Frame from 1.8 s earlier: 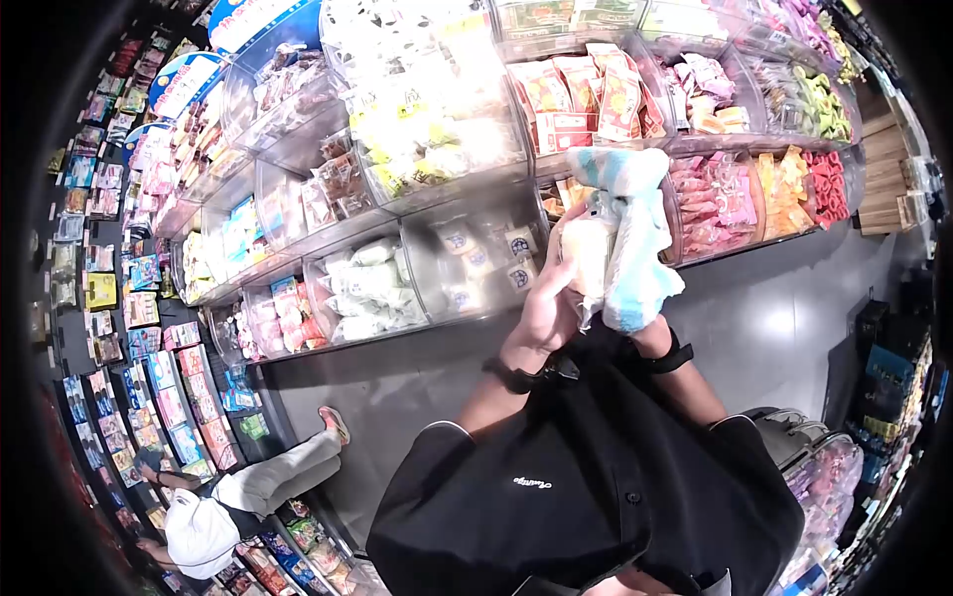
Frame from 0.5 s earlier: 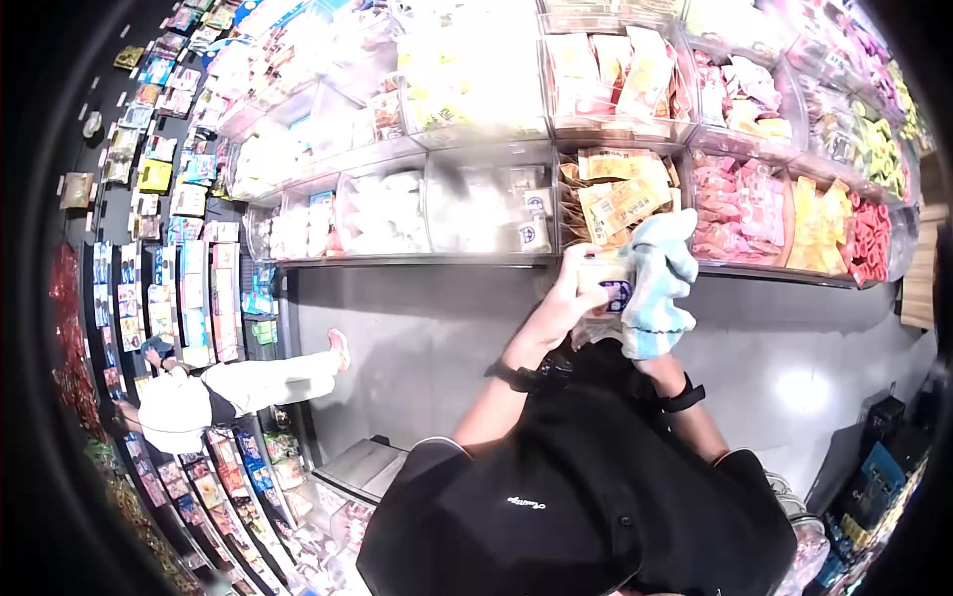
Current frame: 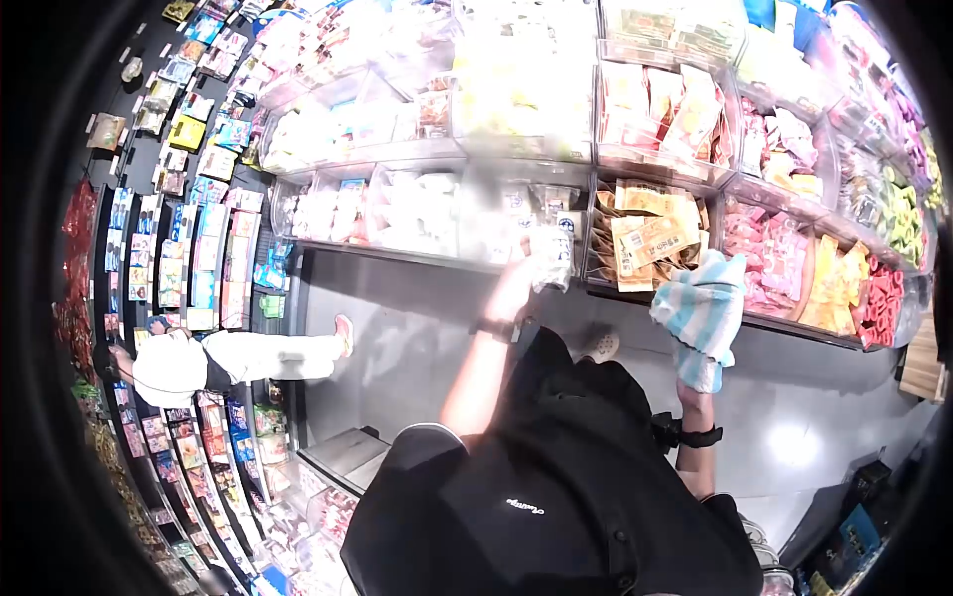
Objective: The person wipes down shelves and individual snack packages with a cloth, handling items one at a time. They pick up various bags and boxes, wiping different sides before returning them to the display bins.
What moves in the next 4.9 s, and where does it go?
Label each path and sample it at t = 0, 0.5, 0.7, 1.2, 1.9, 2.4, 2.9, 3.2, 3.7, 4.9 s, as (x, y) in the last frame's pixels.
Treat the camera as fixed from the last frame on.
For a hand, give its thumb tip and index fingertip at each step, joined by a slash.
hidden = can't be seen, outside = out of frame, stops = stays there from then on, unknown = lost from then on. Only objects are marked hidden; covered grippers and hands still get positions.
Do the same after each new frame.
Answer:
blue and white striped cloth: (701, 314) (645, 320) (600, 292) (531, 277) (519, 264) (423, 204) (435, 209) (446, 184) (436, 185) (474, 234)
white snack packet with round blue logo: (552, 253) (529, 228) stops
flat clear packet of brown snack: (402, 116) (402, 116) (402, 116) (409, 110) (418, 102) (412, 161) (406, 165) (415, 185) (422, 190) (419, 116)
left hand: (554, 255)/(551, 236) (527, 223)/(528, 217) (500, 205)/(498, 199) (409, 103)/(411, 101) (396, 99)/(395, 91) (377, 182)/(381, 152) (361, 188)/(371, 159) (355, 206)/(375, 184) (356, 211)/(376, 180) (372, 117)/(384, 110)
right hand: (700, 341)/(699, 319) (650, 305)/(651, 288) (607, 281)/(613, 266) (539, 269)/(554, 257) (529, 249)/(545, 233) (406, 185)/(431, 166) (412, 206)/(425, 189) (427, 199)/(433, 181) (416, 190)/(422, 182) (496, 244)/(500, 216)

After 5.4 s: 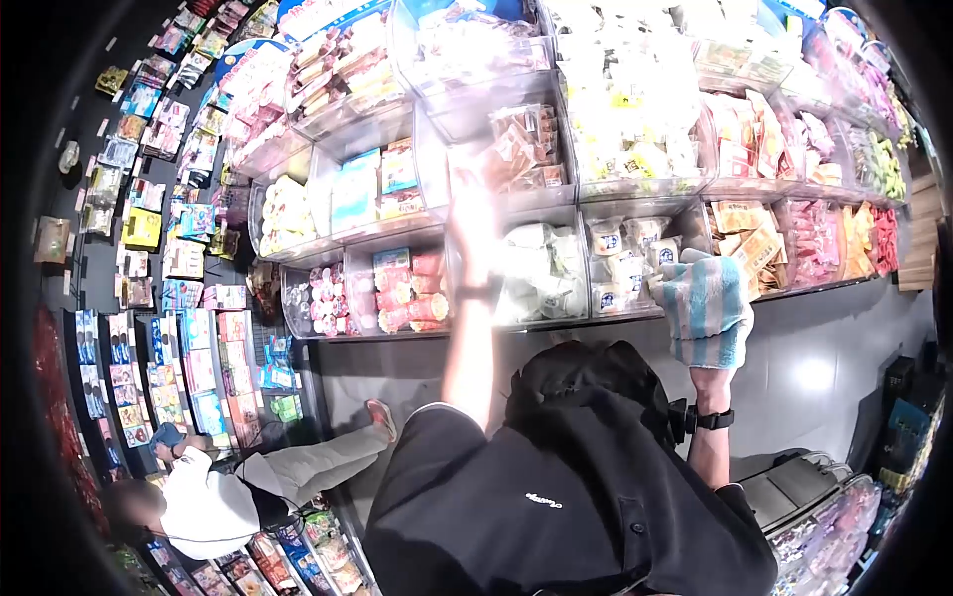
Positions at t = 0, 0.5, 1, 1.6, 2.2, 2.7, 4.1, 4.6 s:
blue and white striped cloth: (703, 308) (713, 345) (701, 359) (688, 336) (684, 374) (691, 387) (599, 320) (532, 315)
white snack bag with blue lettering: hidden (522, 280) (547, 308) (658, 390) (650, 407) (656, 393) (496, 266) (460, 256)
left hand: (482, 194)/(481, 188) (517, 278)/(528, 272) (544, 317)/(547, 306) (656, 408)/(651, 367) (650, 428)/(626, 368) (650, 414)/(614, 356) (511, 295)/(501, 261) (413, 271)/(411, 267)
right hand: (745, 317)/(722, 290) (750, 345)/(727, 323) (726, 352)/(703, 332) (667, 369)/(656, 357) (662, 377)/(656, 366) (689, 379)/(666, 362) (642, 331)/(616, 301) (564, 333)/(550, 303)

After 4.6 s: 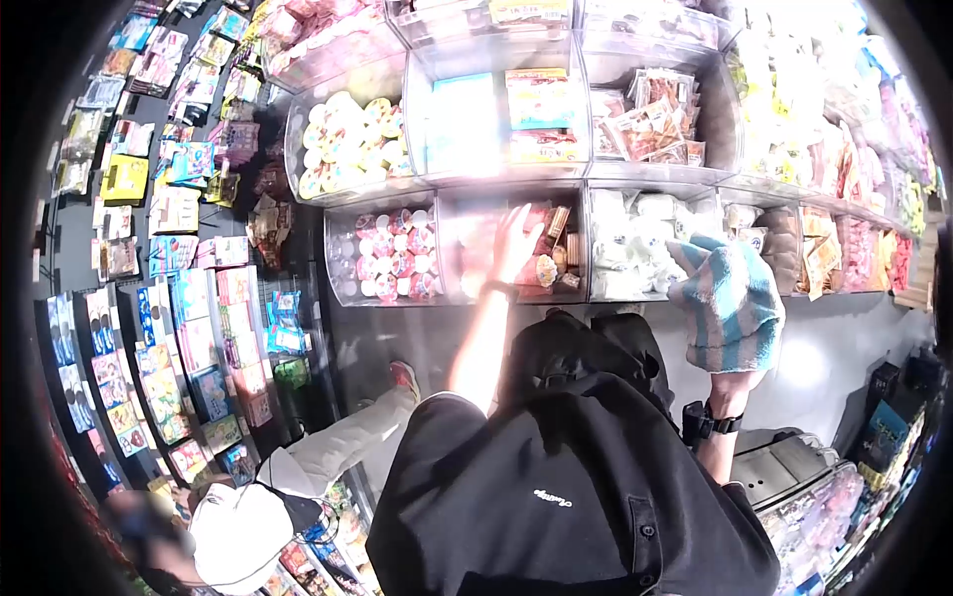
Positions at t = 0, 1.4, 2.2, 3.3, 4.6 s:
blue and white striped cloth: (730, 305) (655, 301) (672, 261) (673, 301) (657, 294)
chocolate dip and biscuit stick cup: (554, 228) (626, 251) (639, 276) (600, 281) (607, 303)
left hand: (526, 228)/(523, 223) (628, 284)/(619, 230) (640, 301)/(647, 274) (613, 287)/(599, 233) (606, 318)/(591, 273)
right hand: (766, 328)/(748, 296) (668, 280)/(644, 250) (643, 282)/(648, 256) (628, 299)/(648, 240) (638, 323)/(630, 286)

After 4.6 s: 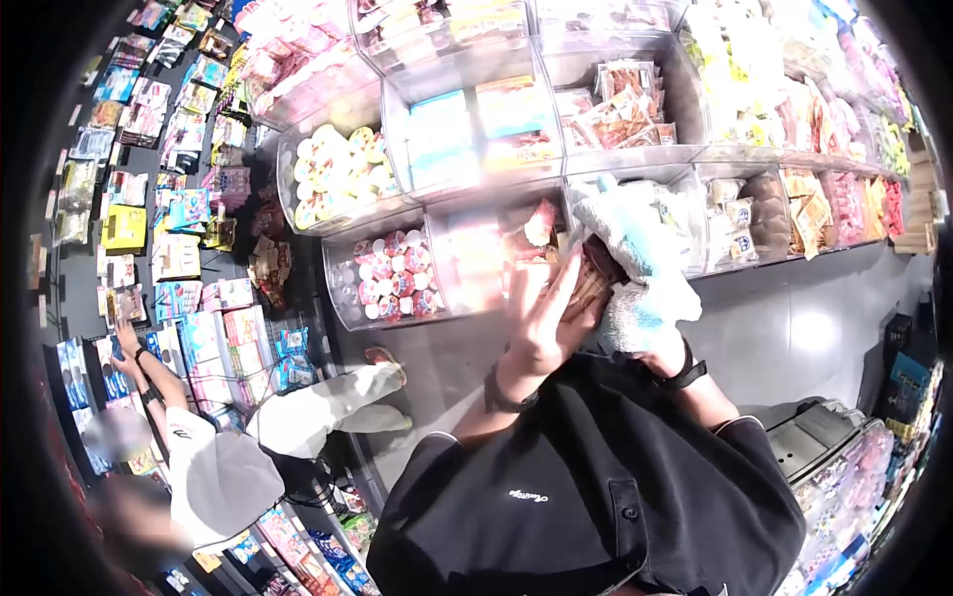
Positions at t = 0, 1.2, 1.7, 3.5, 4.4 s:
blue and white striped cloth: (637, 261) (673, 338) (701, 303) (669, 299) (610, 278)
chocolate dip and biscuit stick cup: (590, 276) (645, 315) (667, 318) (527, 282) hidden
left hand: (593, 293)/(569, 249) (669, 332)/(644, 298) (687, 332)/(673, 305) (528, 278)/(517, 266) (516, 260)/(530, 255)
right hand: (623, 291)/(611, 258) (658, 352)/(644, 327) (684, 315)/(678, 289) (700, 297)/(679, 278) (625, 284)/(625, 251)

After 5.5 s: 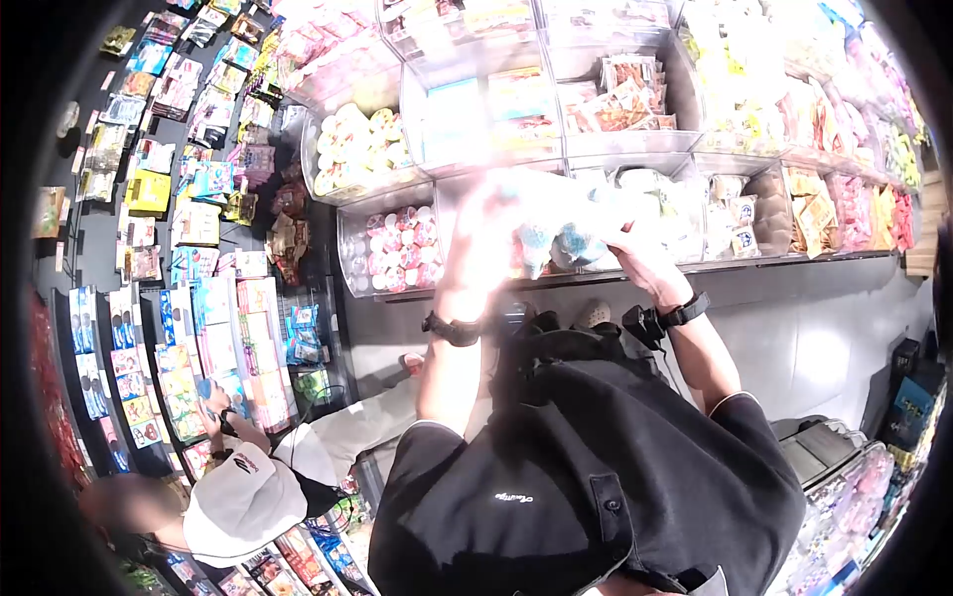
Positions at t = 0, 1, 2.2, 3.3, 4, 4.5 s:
blue and white striped cloth: (563, 219) (566, 207) (655, 237) (675, 191) (650, 173) (649, 164)
flat biscuit stick snack box: (526, 133) (526, 133) (526, 133) (517, 126) (557, 108) (620, 138)
left hand: (515, 198)/(520, 174) (511, 227)/(507, 212) (666, 304)/(663, 289) (506, 107)/(505, 99) (536, 117)/(527, 119) (615, 167)/(584, 122)
right hand: (601, 234)/(594, 217) (624, 219)/(619, 212) (644, 252)/(645, 226) (700, 190)/(711, 178) (677, 158)/(640, 147) (661, 150)/(613, 136)

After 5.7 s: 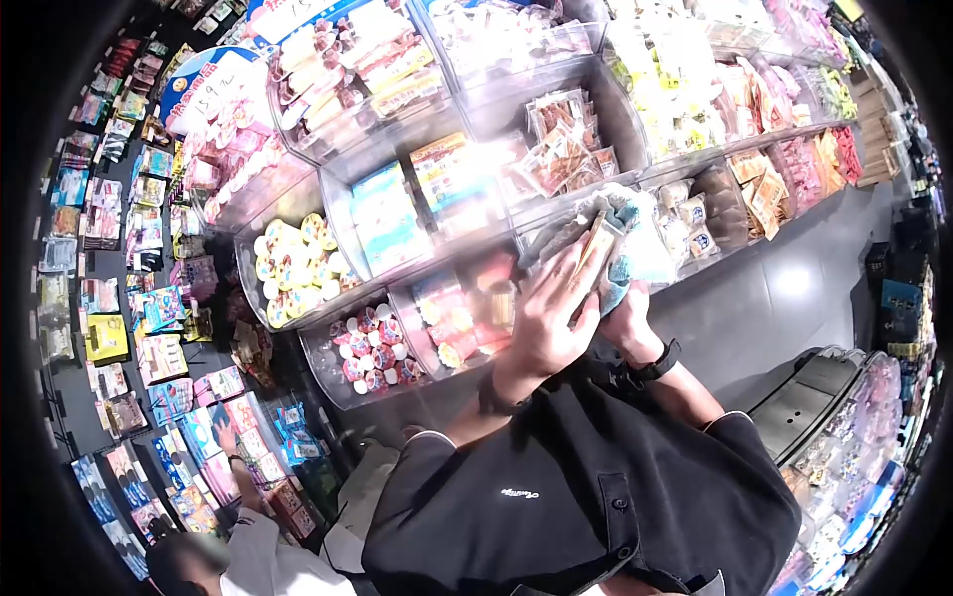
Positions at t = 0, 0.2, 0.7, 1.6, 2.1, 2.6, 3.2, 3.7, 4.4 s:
blue and white striped cloth: (625, 246) (622, 255) (631, 233) (652, 254) (666, 271) (670, 273) (725, 238) (744, 232) (730, 228)
flat biscuit stick snack box: (597, 253) (592, 249) (594, 240) (441, 204) (456, 215) (470, 213) stops
white snack bag with printed label: hidden hidden hidden hidden hidden hidden (587, 263) (595, 252) (730, 221)
left hand: (591, 295)/(597, 245) (588, 292)/(580, 240) (582, 288)/(602, 256) (424, 205)/(419, 202) (461, 229)/(457, 215) (480, 220)/(481, 208) (595, 255)/(588, 248) (610, 254)/(596, 241) (744, 248)/(718, 209)
right hand: (630, 260)/(598, 240) (624, 263)/(589, 242) (630, 247)/(620, 231) (681, 257)/(674, 237) (697, 273)/(693, 253) (699, 274)/(690, 256) (757, 252)/(743, 230) (769, 229)/(745, 220) (735, 235)/(714, 232)

